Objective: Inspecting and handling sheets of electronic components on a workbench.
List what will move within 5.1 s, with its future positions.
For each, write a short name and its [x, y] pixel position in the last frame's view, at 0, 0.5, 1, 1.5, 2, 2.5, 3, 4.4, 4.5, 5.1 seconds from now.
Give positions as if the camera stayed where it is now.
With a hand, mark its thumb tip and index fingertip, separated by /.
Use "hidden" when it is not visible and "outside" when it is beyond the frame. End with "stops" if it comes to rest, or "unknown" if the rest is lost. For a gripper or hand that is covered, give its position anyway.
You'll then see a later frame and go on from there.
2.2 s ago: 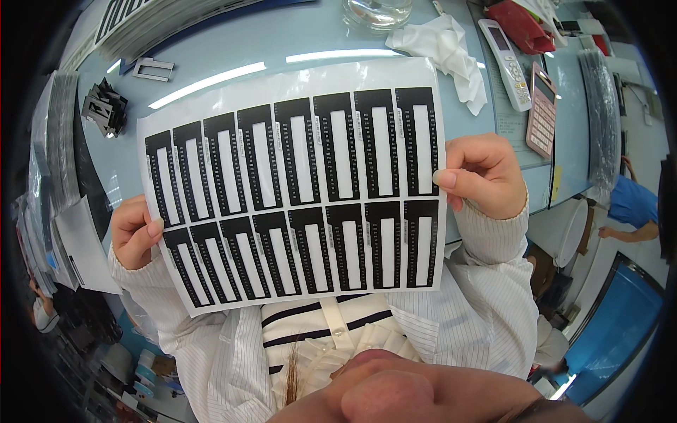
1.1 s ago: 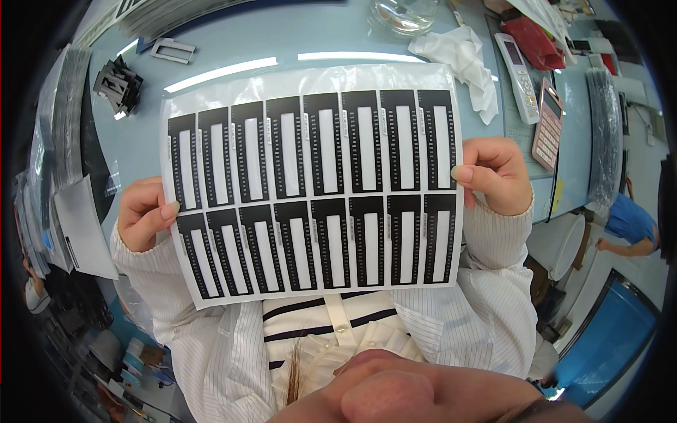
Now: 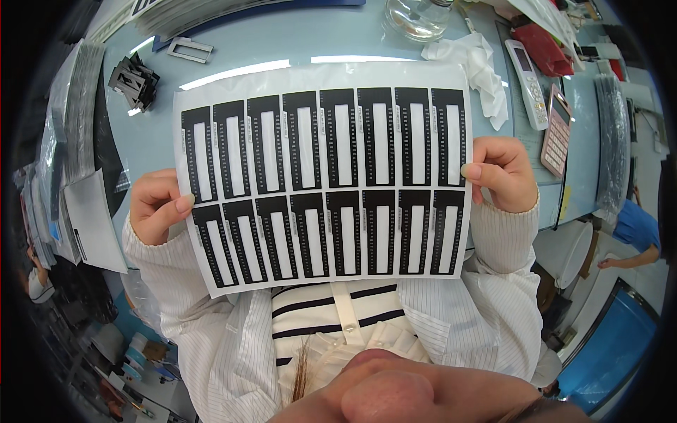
white sheet of black rectangular labels: [323, 185] [324, 186] [323, 188] [325, 193] [329, 193] [330, 190] [335, 188] [328, 164] [329, 154] [331, 79]
black rectangular frame label: [216, 247] [210, 249] [209, 251] [213, 254] [215, 252] [213, 250] [220, 249] [235, 213] [231, 207] [198, 164]
left hand: [184, 204]/[181, 214] [185, 200]/[179, 213] [184, 203]/[180, 214] [189, 207]/[184, 219] [192, 207]/[186, 219] [193, 203]/[189, 216] [196, 209]/[193, 217] [229, 226]/[219, 222] [222, 214]/[210, 215] [194, 171]/[186, 177]
right hand: [468, 170]/[474, 181] [473, 165]/[478, 179] [474, 168]/[479, 181] [477, 177]/[482, 189] [481, 180]/[485, 190] [486, 173]/[489, 185] [489, 168]/[490, 182] [441, 170]/[444, 172] [448, 164]/[450, 167] [503, 115]/[500, 110]

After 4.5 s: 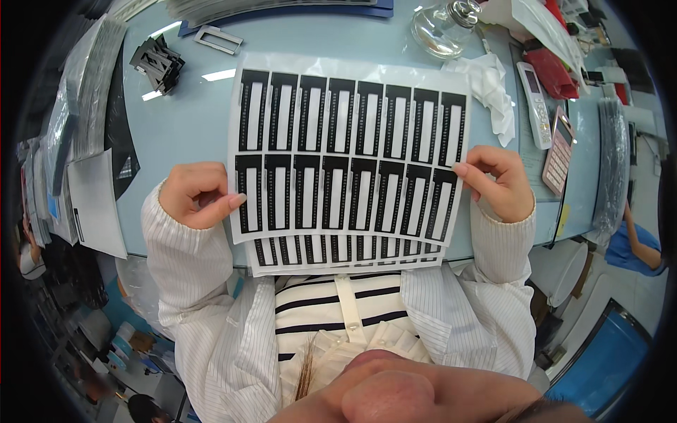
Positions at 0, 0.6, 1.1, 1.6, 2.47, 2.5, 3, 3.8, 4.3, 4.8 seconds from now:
white sheet of black rectangular labels: [350, 153] [366, 82] [360, 83] [352, 85] [355, 91] [355, 91] [356, 94] [352, 94] [349, 105] [351, 95]
black rectangular frame label: [250, 195] [227, 147] [218, 160] [213, 164] [198, 171] [198, 171] [202, 174] [198, 171] [197, 183] [194, 177]
left hand: [238, 201]/[224, 203] [218, 154]/[209, 160] [207, 164]/[198, 167] [199, 167]/[192, 172] [185, 170]/[184, 173] [185, 170]/[184, 173] [185, 174]/[183, 177] [181, 174]/[177, 177] [176, 177]/[176, 177] [170, 176]/[173, 171]
right hand: [458, 172]/[459, 176] [512, 129]/[510, 125] [533, 132]/[530, 119] [531, 131]/[528, 119] [523, 135]/[521, 129] stops

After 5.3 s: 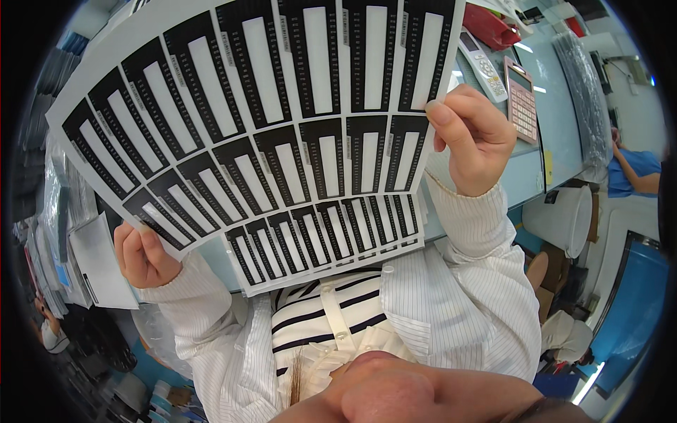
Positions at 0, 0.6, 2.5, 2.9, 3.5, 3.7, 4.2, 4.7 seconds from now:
white sheet of black rectangular labels: [253, 126] [253, 128] [268, 147] [267, 148] [265, 145] [264, 145] [266, 145] [269, 146]
black rectangular frame label: [160, 220] [164, 216] [177, 218] [175, 219] [170, 221] [171, 221] [171, 219] [176, 218]
left hand: [143, 227]/[146, 219] [142, 228]/[148, 222] [149, 214]/[158, 223] stops
right hand: [432, 114]/[429, 107] [428, 119]/[425, 111] [397, 116]/[393, 121] [397, 116]/[393, 121] [399, 115]/[393, 118] stops

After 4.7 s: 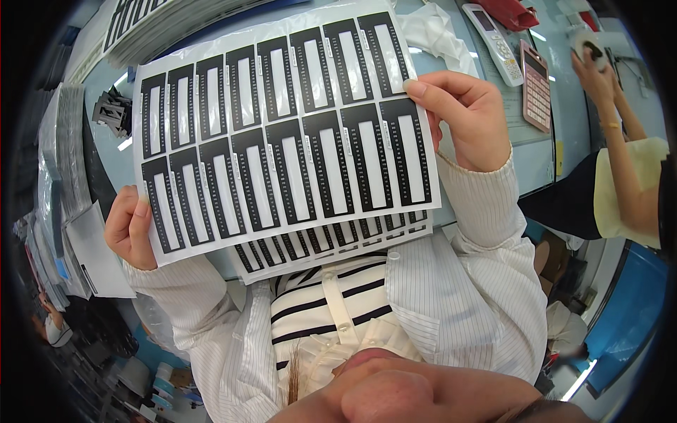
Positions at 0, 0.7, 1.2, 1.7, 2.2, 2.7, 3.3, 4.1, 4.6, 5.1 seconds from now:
white sheet of black rectangular labels: [267, 122] [265, 124] [273, 120] [271, 124] [272, 125] [276, 121] [276, 120] [282, 122] [286, 120] [287, 117]
black rectangular frame label: [164, 205] [161, 209] [164, 208] [165, 205] [168, 206] [170, 203] [171, 204] [179, 203] stops
left hand: [141, 202]/[151, 209] [144, 205]/[151, 211] [144, 206]/[150, 212] [149, 200]/[153, 208] [151, 202]/[156, 208] [155, 200]/[159, 206] [157, 201]/[160, 207] [163, 199]/[166, 206] [169, 203]/[169, 212] [168, 203]/[169, 210]

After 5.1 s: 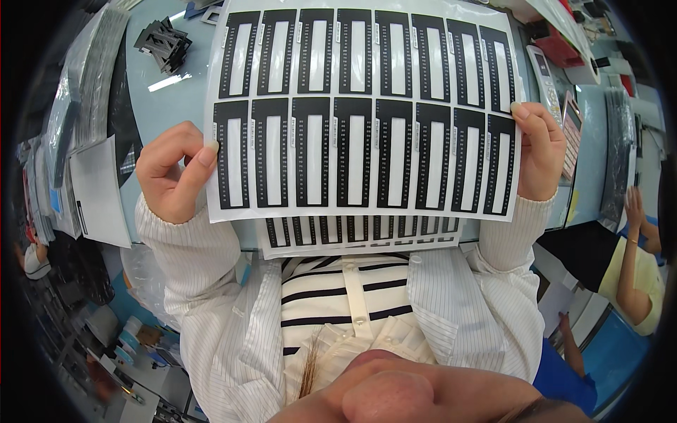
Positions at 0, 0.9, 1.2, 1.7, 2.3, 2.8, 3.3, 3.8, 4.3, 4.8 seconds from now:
white sheet of black rectangular labels: [373, 100] [374, 105] [378, 102] [384, 99] [384, 102] [377, 105] [381, 105] [386, 99] [381, 95] [365, 129]
black rectangular frame label: [231, 154] [238, 156] [241, 157] [244, 158] [245, 156] [244, 158] [244, 160] [249, 156] [255, 154] [262, 181]
left hand: [208, 152]/[204, 161] [212, 152]/[209, 161] [214, 154]/[212, 163] [221, 159]/[218, 165] [217, 154]/[217, 162] [218, 152]/[217, 163] [218, 155]/[217, 163] [223, 157]/[222, 165] [228, 156]/[225, 168] [247, 183]/[242, 191]
right hand: [519, 110]/[512, 109] [519, 110]/[510, 107] [523, 110]/[518, 108] [531, 110]/[524, 109] [530, 110]/[522, 108] [523, 109]/[516, 106] [525, 110]/[518, 108] [530, 107]/[524, 107] [516, 100]/[510, 83] [493, 112]/[487, 94]

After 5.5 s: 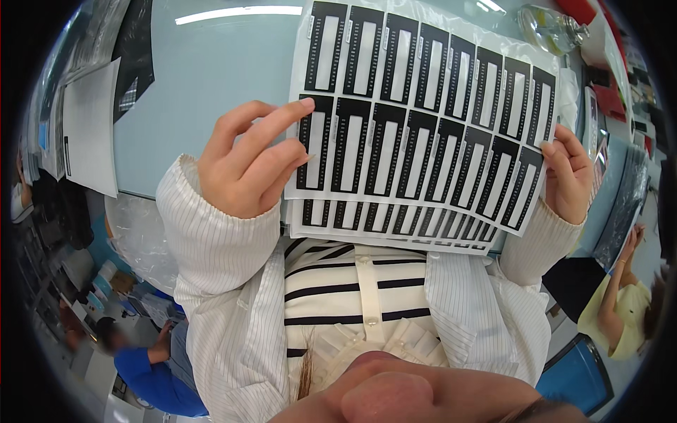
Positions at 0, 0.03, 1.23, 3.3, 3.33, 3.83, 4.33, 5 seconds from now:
white sheet of black rectangular labels: [436, 114] [436, 114] [440, 117] [434, 118] [434, 119] [412, 127] [427, 105] [424, 92]
black rectangular frame label: [314, 143] [314, 143] [320, 150] [308, 155] [305, 155] [292, 169] [272, 188] [144, 178]
left hand: [298, 149]/[288, 146] [298, 148]/[289, 147] [295, 160]/[301, 152] [294, 157]/[276, 94] [291, 157]/[273, 93] [277, 165]/[270, 125] [233, 192]/[227, 189] [138, 203]/[141, 198]
right hand: [546, 144]/[545, 121] [546, 144]/[545, 121] [548, 149]/[547, 127] [543, 152]/[543, 129] [542, 152]/[541, 130] [525, 148]/[521, 128] [523, 148]/[520, 128] [526, 137]/[523, 123]

